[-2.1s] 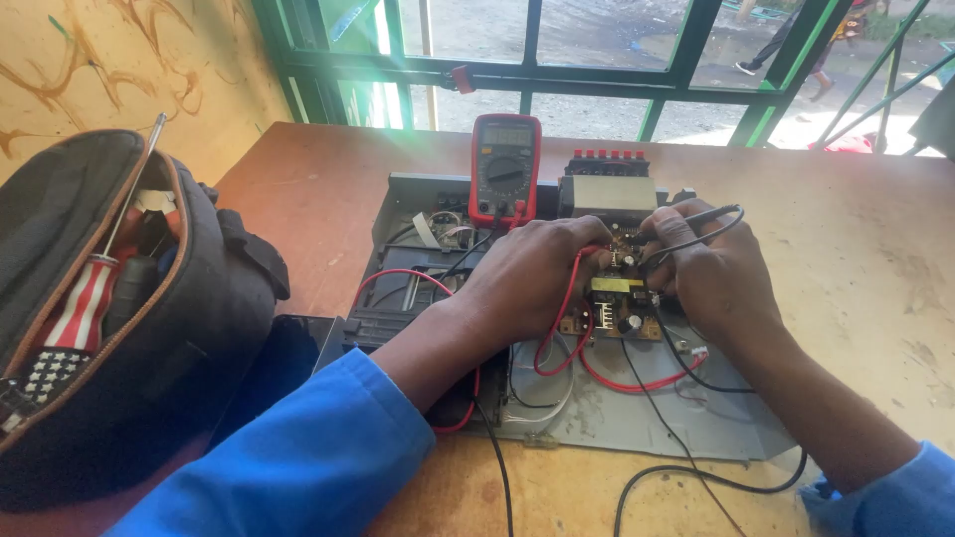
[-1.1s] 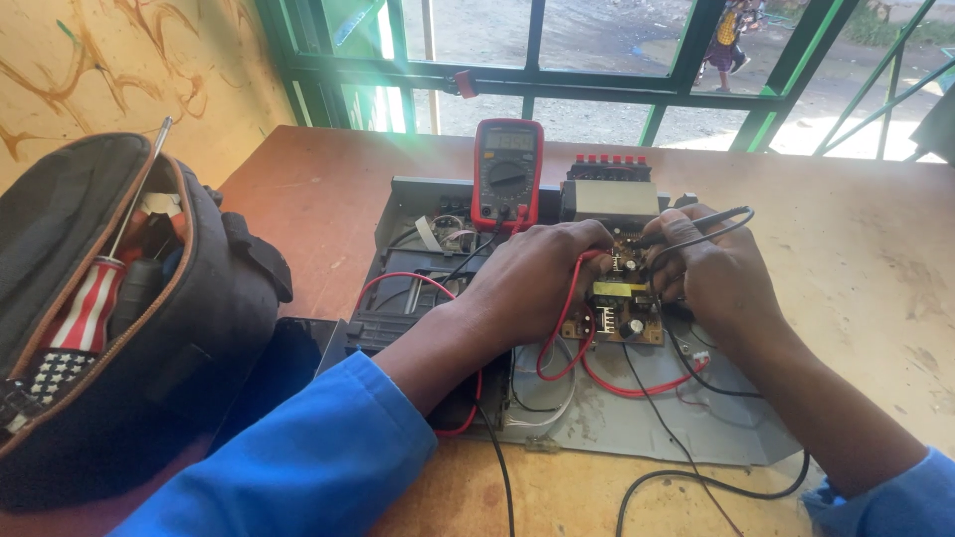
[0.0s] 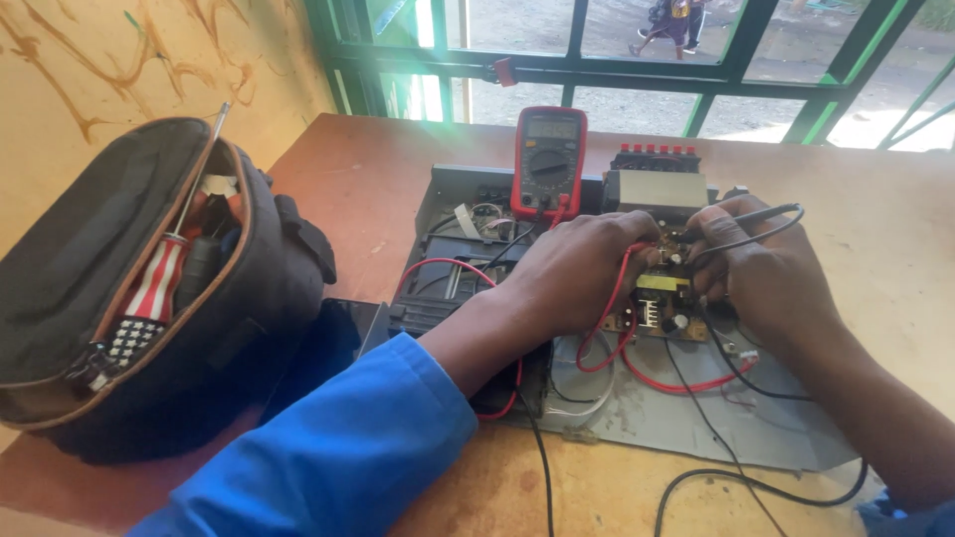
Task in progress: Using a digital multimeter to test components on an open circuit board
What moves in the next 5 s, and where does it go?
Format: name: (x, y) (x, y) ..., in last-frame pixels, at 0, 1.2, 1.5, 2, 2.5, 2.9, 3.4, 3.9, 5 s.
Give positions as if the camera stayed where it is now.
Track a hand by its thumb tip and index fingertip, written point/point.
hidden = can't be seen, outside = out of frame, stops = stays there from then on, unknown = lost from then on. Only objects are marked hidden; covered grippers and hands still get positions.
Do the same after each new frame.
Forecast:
black multimeter probe with lead: (745, 219) (731, 225) (739, 225) (716, 228) (716, 229) (711, 228) (715, 227) (723, 227) (726, 226)
left hand: (653, 252)/(655, 248) (645, 259)/(653, 255) (632, 264)/(653, 254) (657, 258)/(647, 258) (632, 268)/(658, 249) (640, 263)/(644, 257) (645, 259)/(640, 261) (632, 261)/(642, 259) (637, 252)/(659, 241)
right hand: (713, 213)/(689, 234) (693, 220)/(686, 245) (700, 220)/(688, 238) (682, 224)/(682, 240) (680, 225)/(681, 239) (676, 221)/(679, 237) (679, 222)/(682, 229) (686, 220)/(683, 237) (692, 218)/(682, 239)

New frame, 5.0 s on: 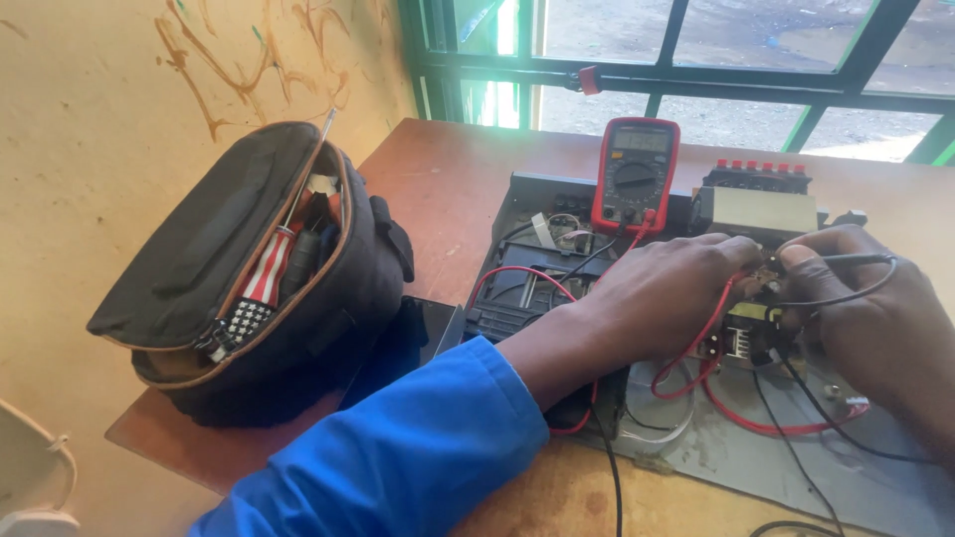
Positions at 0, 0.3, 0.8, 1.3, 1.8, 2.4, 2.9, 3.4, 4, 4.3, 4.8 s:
left hand: (730, 283)/(756, 273) (735, 295)/(759, 277) (750, 285)/(756, 281) (758, 286)/(753, 281) stops

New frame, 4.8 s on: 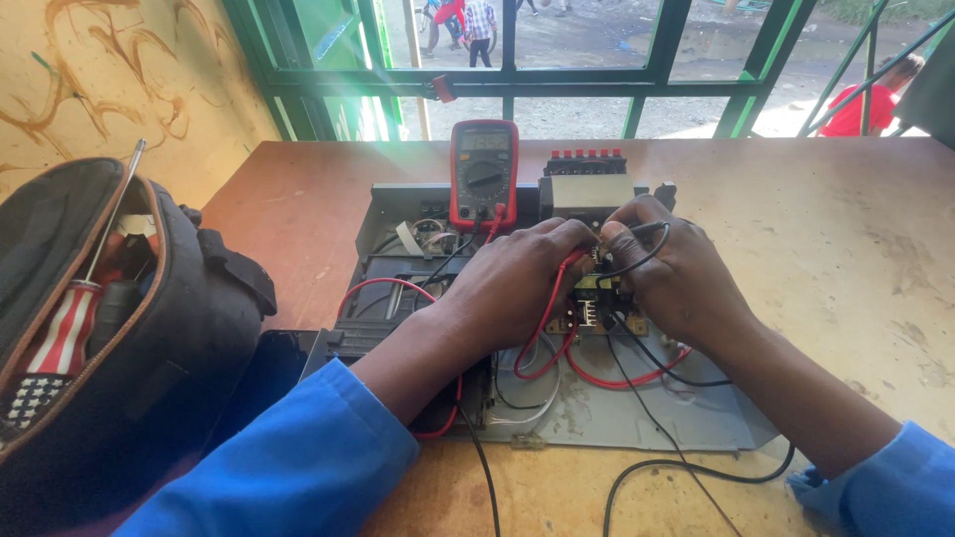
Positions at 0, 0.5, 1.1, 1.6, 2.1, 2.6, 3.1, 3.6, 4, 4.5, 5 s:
red multimeter probe with lead: (573, 257) (573, 257) (574, 256) (571, 253) (552, 229) (551, 230) (552, 233) (557, 235) (557, 235) (570, 228) (583, 239)
black multimeter probe with lead: (639, 230) (640, 230) (644, 225) (661, 218) (688, 200) (680, 204) (675, 207) (673, 209) (678, 207) (703, 202) (698, 202)
left hand: (582, 258)/(595, 242) (583, 259)/(594, 244) (581, 259)/(594, 246) (587, 256)/(593, 243) (565, 233)/(569, 222) (562, 232)/(568, 225) (561, 233)/(567, 228) (564, 238)/(570, 233) (563, 238)/(569, 233) (579, 231)/(566, 230) (589, 249)/(595, 237)
right hand: (608, 218)/(604, 231) (611, 215)/(608, 231) (612, 215)/(606, 229) (626, 211)/(616, 229) (659, 192)/(632, 211) (654, 193)/(627, 210) (651, 195)/(623, 212) (648, 195)/(620, 212) (648, 196)/(623, 215) (684, 195)/(645, 214) (676, 196)/(645, 212)

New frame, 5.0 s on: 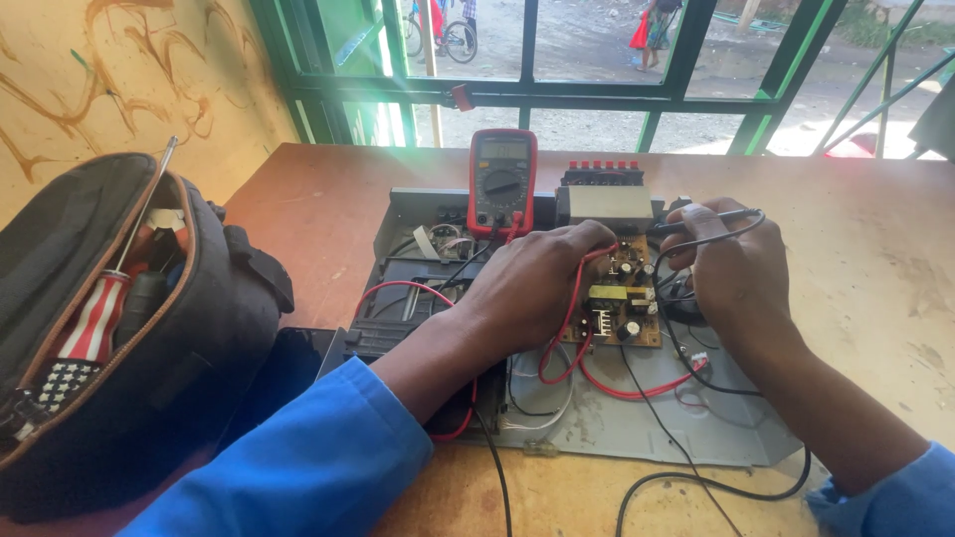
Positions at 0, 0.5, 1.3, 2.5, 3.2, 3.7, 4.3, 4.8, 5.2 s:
black multimeter probe with lead: (716, 218) (714, 220) (681, 228) (672, 235) (674, 235) (709, 223) (716, 220) (702, 223) (705, 221)
left hand: (608, 260)/(612, 248) (602, 268)/(611, 246) (603, 269)/(614, 247) (601, 273)/(611, 248) (606, 271)/(612, 249) (581, 276)/(614, 242) (597, 274)/(616, 242) (574, 278)/(617, 245) (573, 279)/(616, 241)
right hand: (695, 211)/(663, 226) (689, 211)/(660, 227) (654, 215)/(643, 233) (652, 216)/(626, 236) (651, 217)/(629, 239) (684, 208)/(656, 221) (686, 209)/(656, 226) (672, 210)/(644, 231) (679, 205)/(647, 228)

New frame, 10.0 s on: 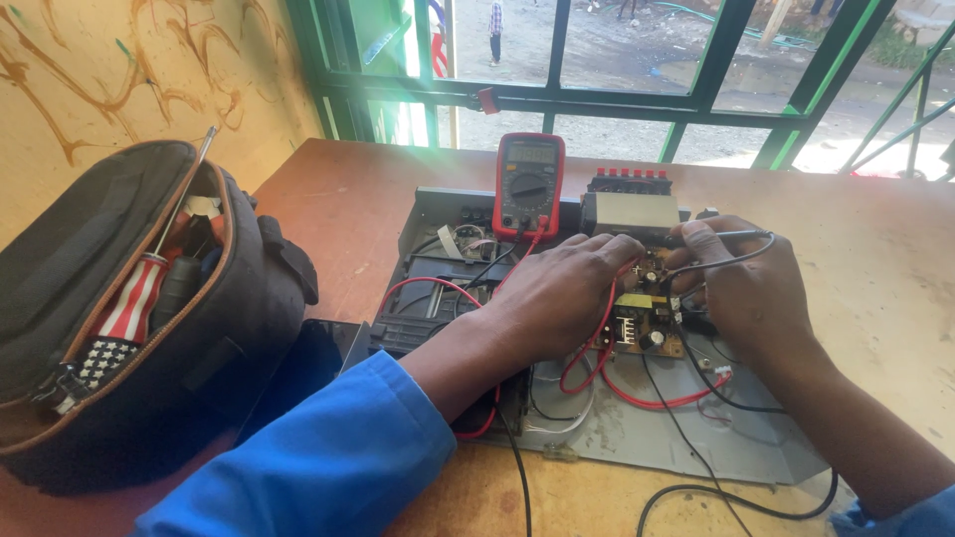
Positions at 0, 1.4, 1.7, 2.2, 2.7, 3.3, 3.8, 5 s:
red multimeter probe with lead: (625, 267) (610, 236) (611, 236) (612, 236) (611, 235) (613, 237) (613, 241) (613, 250)
black multimeter probe with lead: (728, 236) (696, 243) (696, 245) (696, 244) (695, 245) (693, 247) (690, 248) (684, 249)
left hand: (598, 282)/(641, 258) (623, 235)/(599, 250) (622, 239)/(599, 253) (625, 240)/(598, 253) (618, 241)/(597, 251) (620, 241)/(600, 256) (620, 245)/(597, 265) (633, 254)/(599, 278)
right hand: (691, 222)/(668, 237) (665, 236)/(646, 255) (665, 237)/(648, 260) (665, 237)/(647, 262) (665, 238)/(645, 258) (659, 242)/(638, 262) (656, 240)/(634, 260) (649, 243)/(634, 266)

